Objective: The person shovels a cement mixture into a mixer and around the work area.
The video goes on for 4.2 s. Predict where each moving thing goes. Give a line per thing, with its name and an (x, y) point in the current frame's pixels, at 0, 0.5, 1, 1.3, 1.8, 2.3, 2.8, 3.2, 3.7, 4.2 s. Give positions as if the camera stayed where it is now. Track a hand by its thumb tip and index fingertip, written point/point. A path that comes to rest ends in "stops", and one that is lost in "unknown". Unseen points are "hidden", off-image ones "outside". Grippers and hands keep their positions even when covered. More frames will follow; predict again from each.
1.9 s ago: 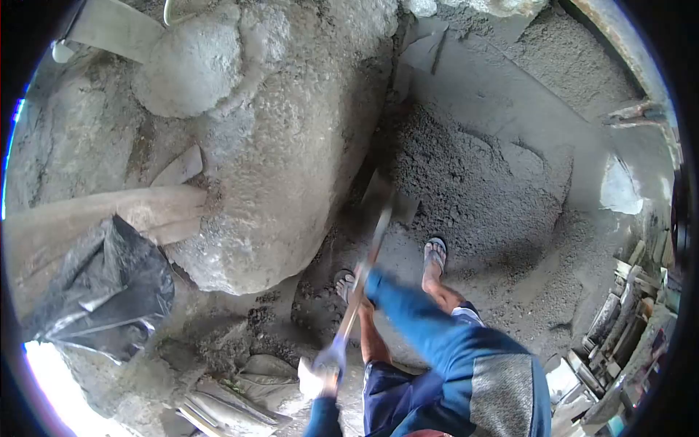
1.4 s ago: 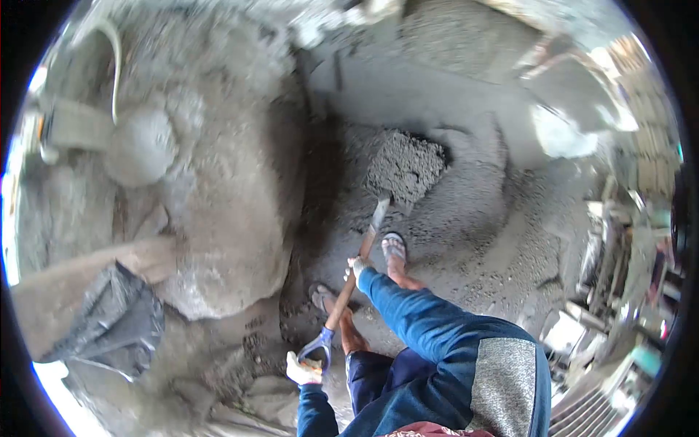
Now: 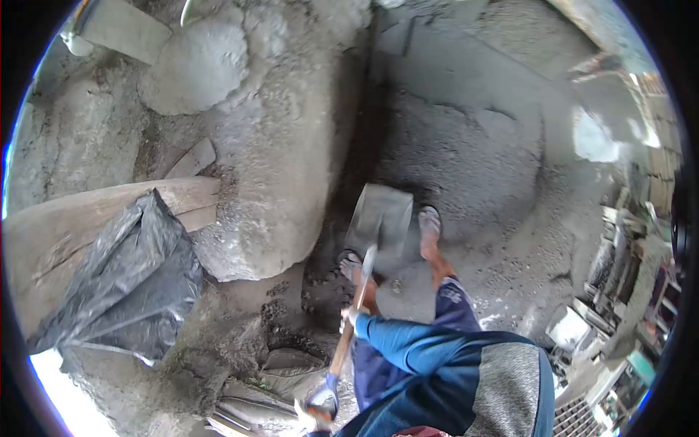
shovel with wooden shaft and blue D-grip: (359, 293) (371, 203) (491, 219) (606, 267) (567, 274) (357, 287) (425, 234) (549, 252) hidden (632, 319)
left hand: (295, 397)/(304, 398) (324, 305)/(338, 312) (353, 307)/(370, 324) (507, 245)/(505, 272) (421, 301)/(427, 319) (294, 368)/(301, 363) (347, 327)/(361, 340) (403, 303)/(418, 324) unknown
right hand: (341, 310)/(344, 310) (357, 212)/(360, 213) (458, 232)/(461, 232) (602, 252)/(598, 254) (557, 250)/(556, 253) (342, 292)/(343, 292) (403, 243)/(405, 245) (530, 250)/(531, 254) unknown

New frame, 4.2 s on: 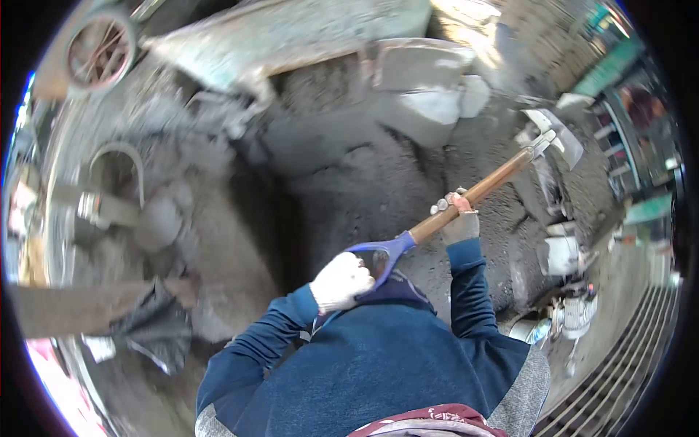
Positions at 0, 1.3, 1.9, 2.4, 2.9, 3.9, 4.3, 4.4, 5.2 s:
shovel with wooden shaft and blue D-grip: (470, 199) (270, 178) (273, 246) (299, 277) (307, 261) (562, 122) (549, 175) (553, 166) (282, 84)
left hand: (363, 294)/(364, 289) (283, 226)/(280, 218) (266, 316)/(269, 322) (299, 352)/(306, 349) (288, 345)/(297, 348) (471, 144)/(462, 157) (437, 248)/(433, 237) (442, 227)/(439, 221) (275, 45)/(266, 52)
right hand: (455, 195)/(460, 190) (277, 197)/(280, 203) (283, 249)/(286, 250) (302, 291)/(304, 290) (308, 276)/(310, 276) (545, 110)/(544, 115) (519, 175)/(525, 172) (510, 172)/(517, 170) (433, 201)/(433, 196)

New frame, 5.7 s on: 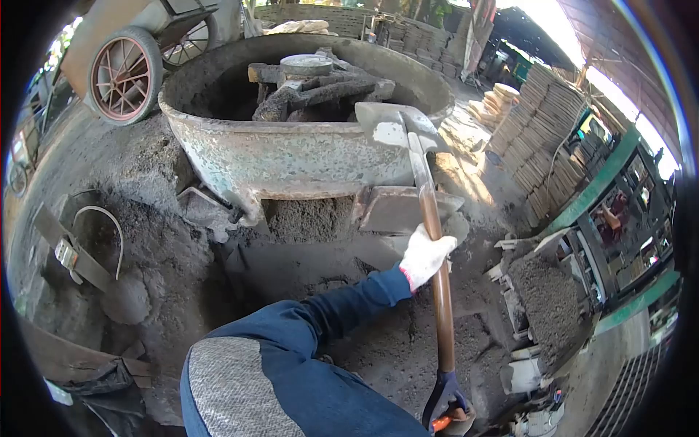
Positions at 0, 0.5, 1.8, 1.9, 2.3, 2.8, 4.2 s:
shovel with wooden shaft and blue D-grip: (435, 235) (287, 188) (188, 59) (185, 50) (208, 67) (216, 40) (204, 70)
left hand: (449, 241)/(438, 235) (285, 159)/(281, 155) (189, 102)/(189, 101) (188, 103)/(188, 101) (189, 104)/(188, 98) (190, 109)/(188, 103) (190, 98)/(190, 101)
right hand: (455, 405)/(453, 401) (441, 306)/(425, 310) (213, 33)/(215, 33) (210, 23)/(212, 24) (219, 62)/(223, 63) (230, 34)/(233, 31) (244, 45)/(243, 39)

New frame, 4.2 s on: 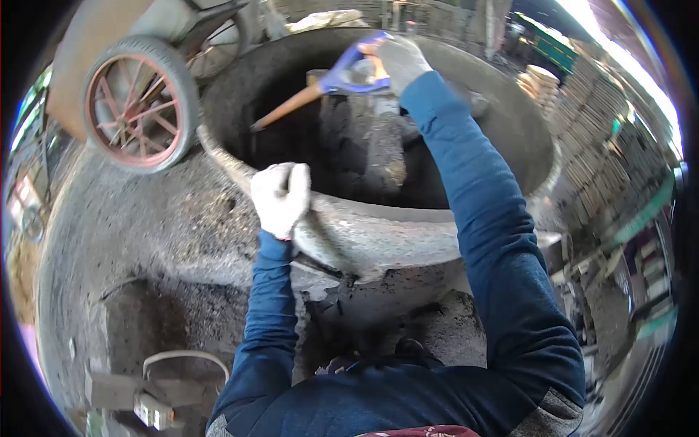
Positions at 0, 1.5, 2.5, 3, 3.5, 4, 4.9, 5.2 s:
shovel with wooden shaft and blue D-grip: (297, 102) (579, 392) (567, 408) (595, 381) (627, 385) hidden (597, 368) (532, 391)
left hand: (302, 167)/(301, 170) (595, 387)/(592, 387) (583, 422)/(583, 421) (605, 380)/(604, 381) (637, 359)/(632, 369) unknown
right hand: (369, 64)/(364, 53) outside outside outside unknown

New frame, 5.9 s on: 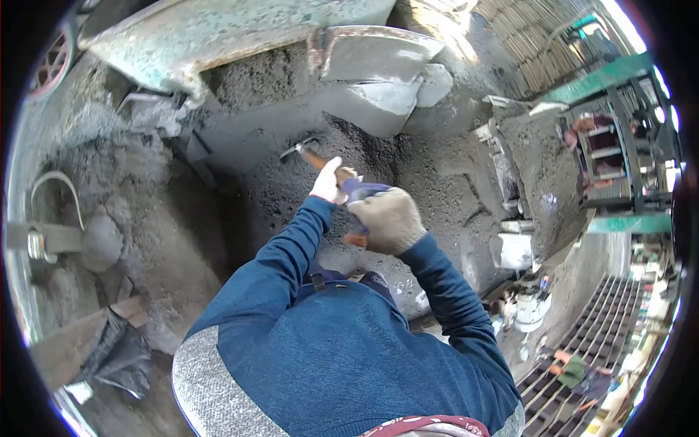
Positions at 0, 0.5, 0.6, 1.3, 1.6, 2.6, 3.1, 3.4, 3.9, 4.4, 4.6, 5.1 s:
shovel with wooden shaft and blue D-grip: (325, 167) (417, 219) (401, 225) (371, 217) (366, 228) (397, 268) (377, 217) (369, 229) (468, 192) (378, 320) (385, 276) (371, 252)
left hand: (338, 156)/(346, 166) (399, 184)/(404, 197) (403, 198)/(405, 211) (372, 214)/(370, 218) (373, 226)/(372, 229) (413, 275)/(407, 282) (385, 222)/(383, 225) (380, 234)/(380, 237) (494, 224)/(488, 225) (395, 326)/(391, 330) (393, 277)/(389, 281) (379, 263)/(378, 264)
right hand: (353, 245)/(362, 216) (484, 300)/(488, 298) (451, 313)/(454, 312) (399, 294)/(399, 296) (385, 316)/(386, 318) (383, 369)/(381, 370) (392, 304)/(393, 306) (367, 324)/(368, 326) (409, 304)/(408, 304) (379, 411)/(375, 407) (390, 349)/(388, 348) (372, 342)/(372, 344)

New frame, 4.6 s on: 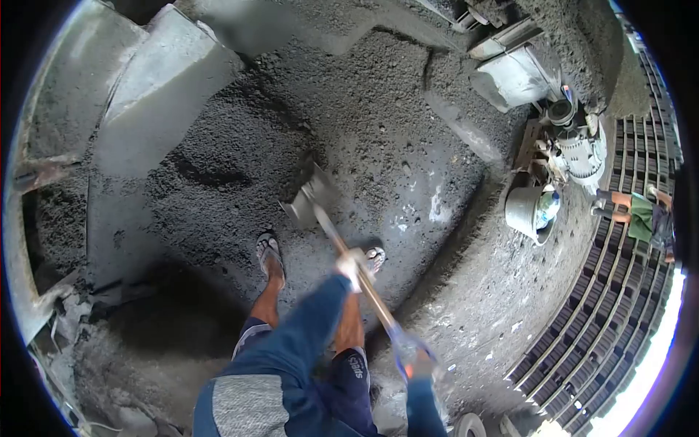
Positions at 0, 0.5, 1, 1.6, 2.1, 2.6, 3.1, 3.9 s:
shovel with wooden shaft and blue D-grip: (349, 260) (297, 258) (599, 133) (656, 182) (368, 336) (286, 287) (323, 308) (640, 231)
left hand: (361, 253)/(362, 260) (321, 260)/(321, 262) (640, 263)/(629, 270) (637, 376)/(609, 385) (387, 339)/(387, 344) (306, 290)/(306, 294) (375, 330)/(370, 335) unknown
right hand: (413, 353)/(412, 348) (388, 352)/(390, 353) (471, 393)/(468, 387) (425, 405)/(436, 404) (440, 411)/(436, 412) (367, 363)/(369, 364) (409, 387)/(407, 388) (415, 378)/(422, 368)

